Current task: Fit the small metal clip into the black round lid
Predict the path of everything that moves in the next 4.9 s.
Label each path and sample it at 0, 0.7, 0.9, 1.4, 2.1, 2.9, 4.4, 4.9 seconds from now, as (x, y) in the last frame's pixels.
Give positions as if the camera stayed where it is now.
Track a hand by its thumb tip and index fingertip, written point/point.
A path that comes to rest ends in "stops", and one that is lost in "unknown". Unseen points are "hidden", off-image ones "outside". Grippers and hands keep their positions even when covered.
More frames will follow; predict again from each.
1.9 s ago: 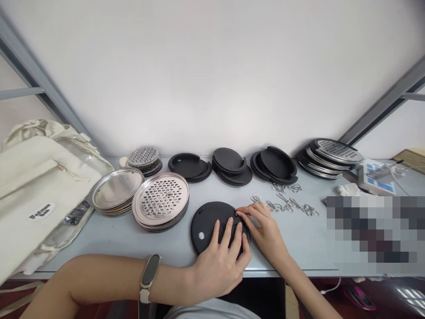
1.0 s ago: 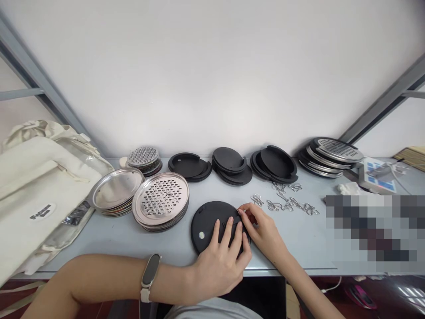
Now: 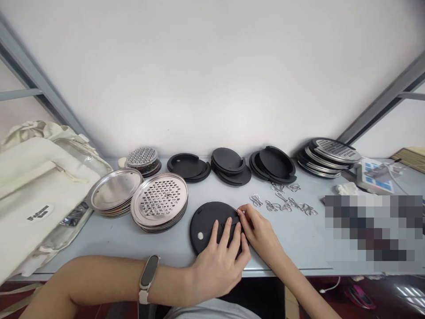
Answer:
right hand: (241, 212)/(238, 216) (241, 212)/(239, 217) (241, 213)/(239, 218) (239, 213)/(242, 211) (242, 214)/(233, 210) stops

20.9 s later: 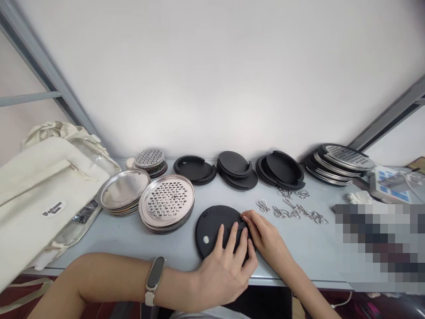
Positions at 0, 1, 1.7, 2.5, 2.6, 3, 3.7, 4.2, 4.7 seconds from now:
right hand: (247, 219)/(242, 221) (250, 219)/(247, 214) (248, 219)/(240, 211) (247, 219)/(243, 220) (246, 219)/(244, 221) (246, 218)/(245, 224) stops

